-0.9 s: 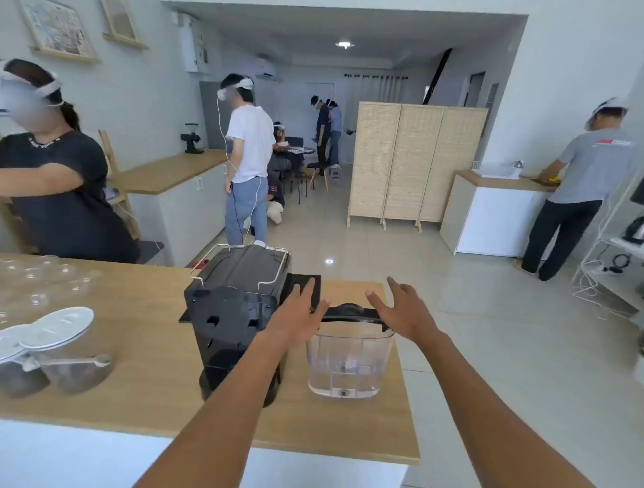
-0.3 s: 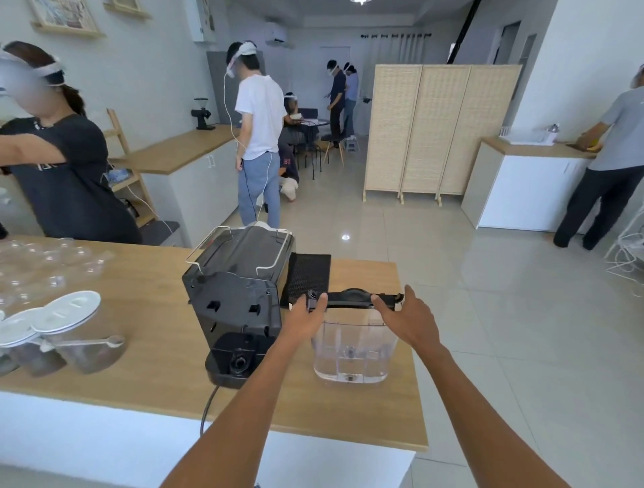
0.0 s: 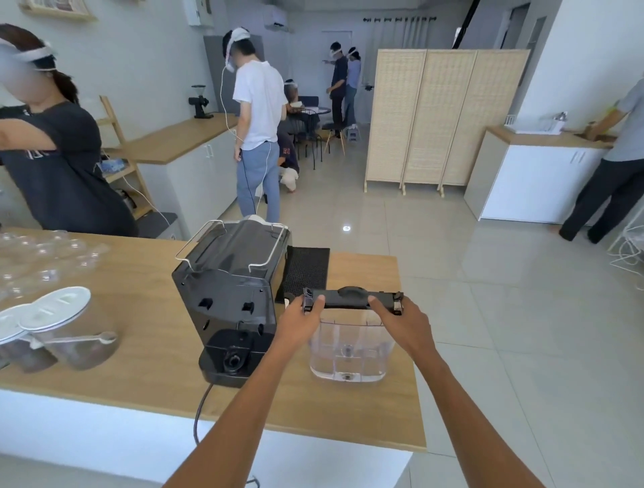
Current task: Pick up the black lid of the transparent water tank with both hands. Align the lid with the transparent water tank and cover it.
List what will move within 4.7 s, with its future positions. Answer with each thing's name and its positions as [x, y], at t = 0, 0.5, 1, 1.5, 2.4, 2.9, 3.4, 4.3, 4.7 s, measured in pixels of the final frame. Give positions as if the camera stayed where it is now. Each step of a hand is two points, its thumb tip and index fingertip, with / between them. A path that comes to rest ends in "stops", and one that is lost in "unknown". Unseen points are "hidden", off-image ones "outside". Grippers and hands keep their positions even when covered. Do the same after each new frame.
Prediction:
left hand: [322, 293]/[305, 292] [325, 296]/[303, 285] [322, 295]/[302, 282] [319, 299]/[298, 282] [314, 288]/[305, 293] [311, 285]/[309, 294] [313, 305]/[304, 289] [315, 320]/[302, 294] [326, 327]/[300, 291]
right hand: [371, 296]/[381, 303] [373, 300]/[389, 285] [372, 304]/[402, 278] [375, 301]/[390, 283] [383, 305]/[394, 285] [406, 286]/[392, 290] [399, 305]/[397, 291] [394, 317]/[397, 293] [370, 338]/[397, 294]

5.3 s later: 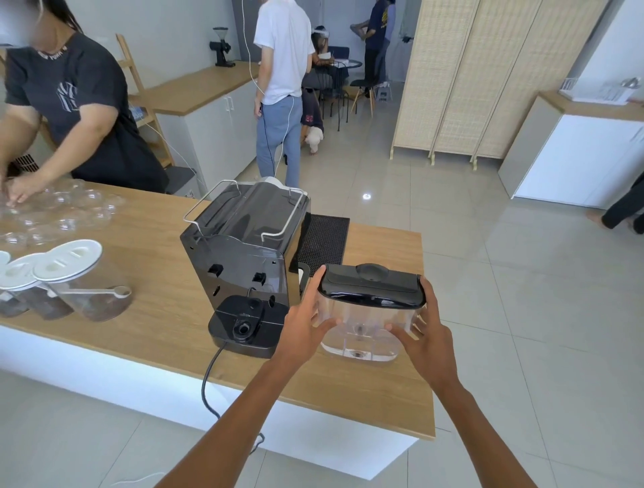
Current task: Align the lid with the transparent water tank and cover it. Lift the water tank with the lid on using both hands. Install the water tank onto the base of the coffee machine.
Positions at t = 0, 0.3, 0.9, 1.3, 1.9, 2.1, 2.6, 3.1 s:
black water tank lid: [371, 285] [363, 291] [299, 280] [234, 262] [224, 258] stops
transparent water tank: [365, 328] [357, 337] [286, 332] [216, 314] [206, 304] [209, 302] stops
left hand: [342, 318]/[319, 265] [335, 322]/[310, 271] [259, 321]/[232, 259] [195, 302]/[168, 238] [187, 288]/[168, 234] [191, 287]/[174, 235] stops
right hand: [386, 326]/[421, 278] [381, 331]/[415, 281] [321, 332]/[360, 272] [253, 313]/[293, 256] [242, 303]/[284, 255] stops

